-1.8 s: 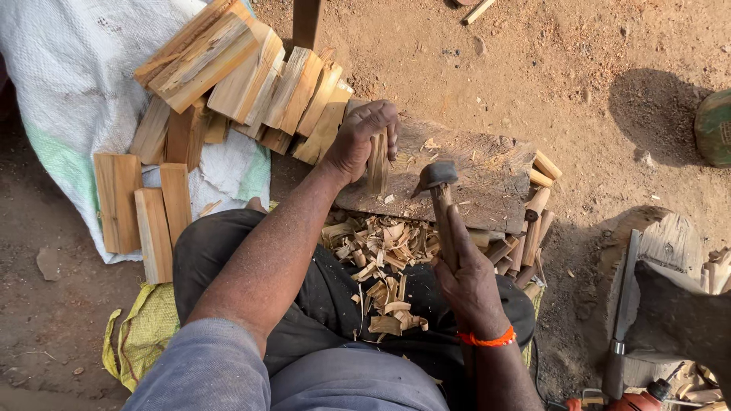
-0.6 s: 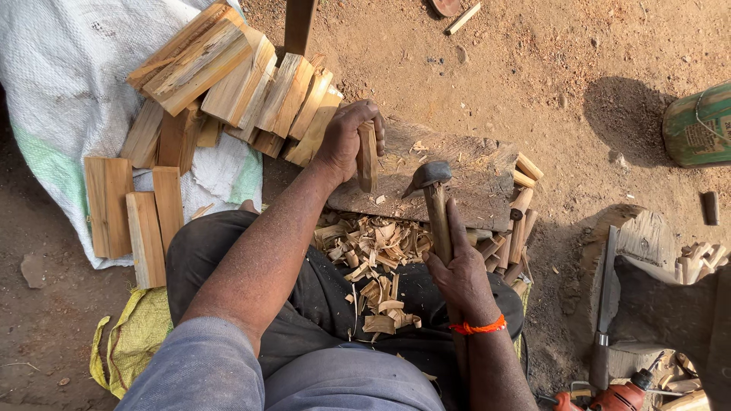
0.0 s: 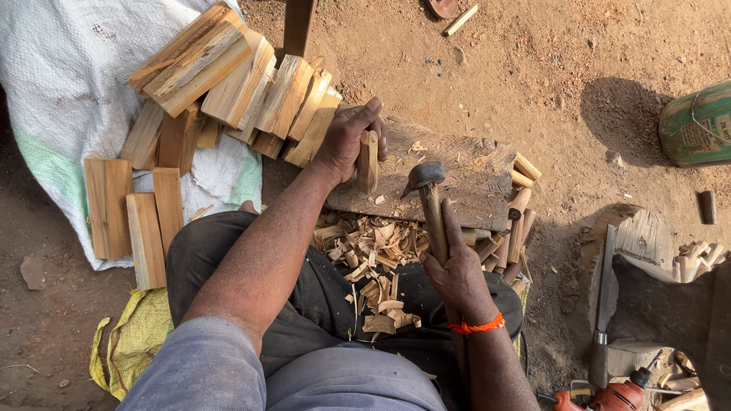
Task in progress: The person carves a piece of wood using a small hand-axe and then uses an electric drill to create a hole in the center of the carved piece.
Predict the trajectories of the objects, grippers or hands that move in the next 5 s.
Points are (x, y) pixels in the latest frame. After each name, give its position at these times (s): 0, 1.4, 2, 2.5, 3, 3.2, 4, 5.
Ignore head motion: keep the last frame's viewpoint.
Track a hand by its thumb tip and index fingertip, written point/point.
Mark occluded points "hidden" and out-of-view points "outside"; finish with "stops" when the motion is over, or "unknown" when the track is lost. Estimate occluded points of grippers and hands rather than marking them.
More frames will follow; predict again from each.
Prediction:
small wooden billet: (368, 162) (377, 176) (378, 176) (376, 179) (372, 182) (376, 174) (375, 172) (367, 162)
hand-axe with wooden handle: (435, 226) (451, 218) (461, 220) (444, 214) (428, 217) (463, 222) (448, 219) (440, 226)
left hand: (374, 102)/(376, 133) (396, 140)/(391, 151) (396, 141)/(391, 152) (398, 143)/(392, 154) (396, 137)/(390, 148) (395, 136)/(390, 148) (392, 132)/(388, 144) (375, 123)/(372, 135)
right hand: (424, 257)/(452, 201) (434, 254)/(465, 184) (435, 253)/(467, 184) (430, 248)/(457, 180) (419, 250)/(435, 184) (441, 258)/(472, 191) (432, 251)/(456, 185) (420, 260)/(441, 195)

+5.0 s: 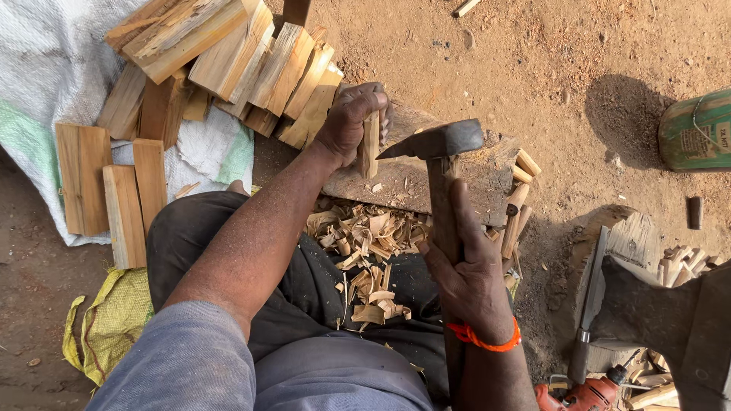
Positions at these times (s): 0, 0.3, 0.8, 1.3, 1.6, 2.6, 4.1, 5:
small wooden billet: (369, 144) (369, 139) (375, 152) (377, 157) (376, 157) (375, 153) (374, 141) (375, 157)
hand-axe with wooden handle: (445, 217) (415, 219) (458, 208) (472, 212) (472, 211) (475, 221) (425, 212) (479, 215)
left hand: (381, 102)/(376, 115) (379, 87)/(376, 110) (395, 118)/(387, 131) (398, 123)/(402, 127) (403, 118)/(398, 129) (397, 114)/(385, 127) (387, 101)/(385, 119) (398, 122)/(393, 133)
right hand: (421, 250)/(450, 184) (402, 246)/(421, 185) (439, 247)/(473, 179) (442, 245)/(481, 174) (446, 243)/(490, 173) (444, 247)/(484, 179) (413, 245)/(435, 178) (452, 247)/(496, 173)

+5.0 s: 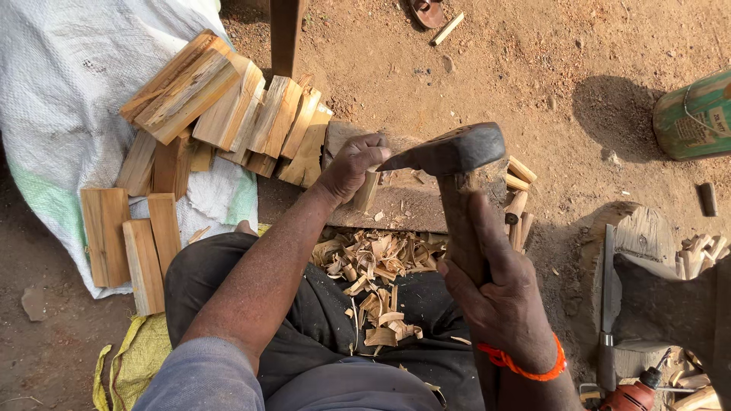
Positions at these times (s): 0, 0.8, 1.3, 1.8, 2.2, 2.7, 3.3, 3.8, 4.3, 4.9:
hand-axe with wooden handle: (464, 234) (457, 230) (431, 227) (410, 230) (415, 235) (403, 235) (438, 234) (438, 231) (451, 235) (430, 237)
left hand: (384, 155)/(381, 164) (388, 156)/(386, 168) (384, 150)/(378, 159) (383, 146)/(380, 156) (382, 144)/(382, 156) (378, 140)/(377, 152) (382, 157)/(378, 167) (382, 160)/(375, 168) (383, 158)/(375, 167) (379, 153)/(373, 163)
right hand: (443, 266)/(473, 194) (433, 261)/(459, 191) (422, 260)/(438, 194) (409, 261)/(413, 197) (411, 266)/(419, 203) (403, 266)/(407, 208) (428, 269)/(446, 202) (425, 271)/(444, 203) (429, 264)/(457, 195) (416, 265)/(435, 202)

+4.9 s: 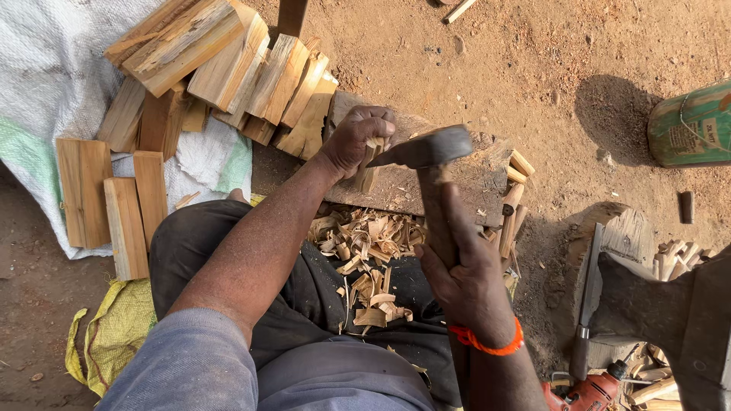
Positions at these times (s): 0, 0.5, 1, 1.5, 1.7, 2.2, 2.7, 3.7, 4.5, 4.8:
small wooden billet: (368, 167) (369, 157) (368, 161) (366, 159) (365, 160) (362, 158) (355, 144) (368, 162) (364, 158) (365, 156)
hand-axe with wooden handle: (440, 221) (419, 219) (408, 225) (407, 227) (451, 221) (447, 221) (418, 227) (463, 215) (402, 225) (437, 222)
left hand: (388, 128)/(382, 138) (389, 128)/(384, 138) (383, 126)/(377, 137) (382, 119)/(377, 131) (379, 118)/(373, 128) (374, 112)/(368, 126) (353, 76)/(364, 107) (392, 129)/(383, 137) (384, 120)/(378, 131) (384, 117)/(380, 126)
right hand: (421, 248)/(449, 185) (413, 246)/(436, 182) (403, 255)/(416, 193) (404, 254)/(419, 190) (429, 253)/(458, 192) (425, 251)/(451, 185) (408, 254)/(428, 193) (437, 246)/(475, 178) (396, 251)/(410, 188) (417, 251)/(441, 187)

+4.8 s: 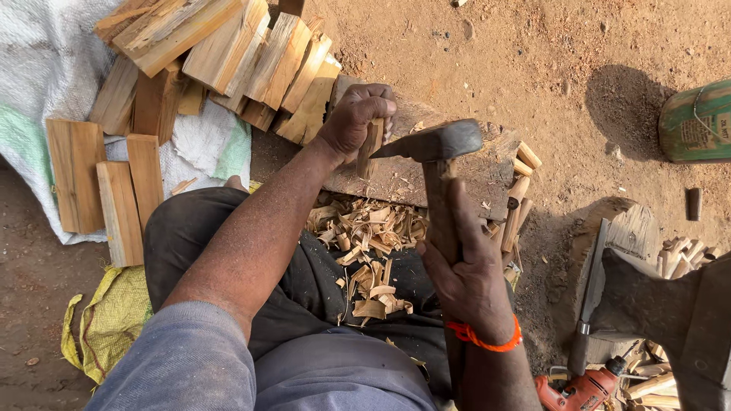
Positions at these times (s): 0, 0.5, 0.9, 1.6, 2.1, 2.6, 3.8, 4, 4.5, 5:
hand-axe with wooden handle: (442, 217) (426, 216) (440, 216) (461, 209) (449, 203) (455, 212) (411, 213) (430, 215) (417, 214) (409, 214)
left hand: (390, 107)/(385, 117) (388, 114)/(382, 125) (387, 102)/(381, 113) (392, 112)/(386, 120) (390, 110)/(382, 118) (388, 106)/(380, 114) (386, 98)/(378, 116) (385, 91)/(375, 118) (394, 97)/(380, 132) (394, 96)/(382, 132)
right hand: (420, 245)/(447, 181) (411, 246)/(434, 182) (421, 245)/(449, 181) (431, 242)/(467, 176) (429, 237)/(462, 172) (430, 241)/(463, 177) (405, 242)/(422, 179) (415, 250)/(436, 187) (410, 243)/(435, 176) (402, 246)/(425, 182)

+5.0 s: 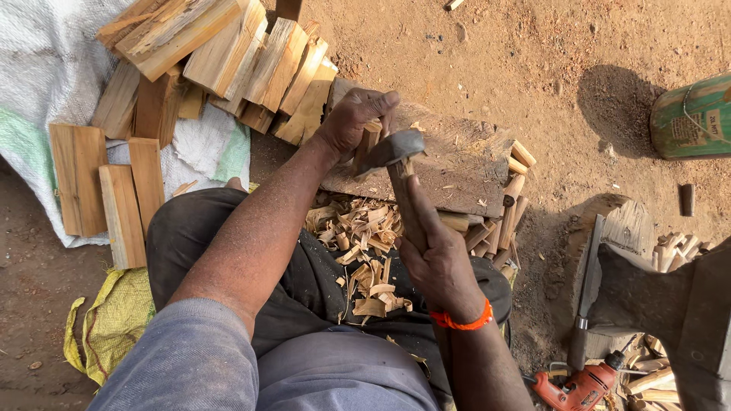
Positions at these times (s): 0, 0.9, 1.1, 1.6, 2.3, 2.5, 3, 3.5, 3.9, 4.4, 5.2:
small wooden billet: (365, 146) (367, 146) (364, 146) (365, 143) (362, 137) (375, 142) (410, 68) (372, 147) (382, 140) (386, 146) (382, 150)
hand-axe with wooden handle: (411, 211) (411, 219) (411, 224) (463, 212) (412, 215) (428, 213) (435, 216) (430, 212) (430, 214) (430, 212) (484, 207)
left hand: (395, 94)/(384, 130) (387, 87)/(380, 123) (367, 78)/(372, 117) (386, 86)/(375, 114) (378, 79)/(370, 112) (393, 90)/(367, 108) (399, 108)/(404, 66) (380, 71)/(400, 106) (404, 107)/(406, 105) (405, 105)/(403, 115) (398, 119)/(400, 124)
right hand: (404, 243)/(426, 179) (403, 248)/(419, 186) (403, 253)/(419, 192) (440, 238)/(477, 173) (407, 241)/(419, 179) (418, 241)/(433, 182) (420, 243)/(443, 185) (415, 238)/(439, 183) (415, 247)/(440, 186) (416, 243)/(440, 184) (451, 239)/(497, 168)

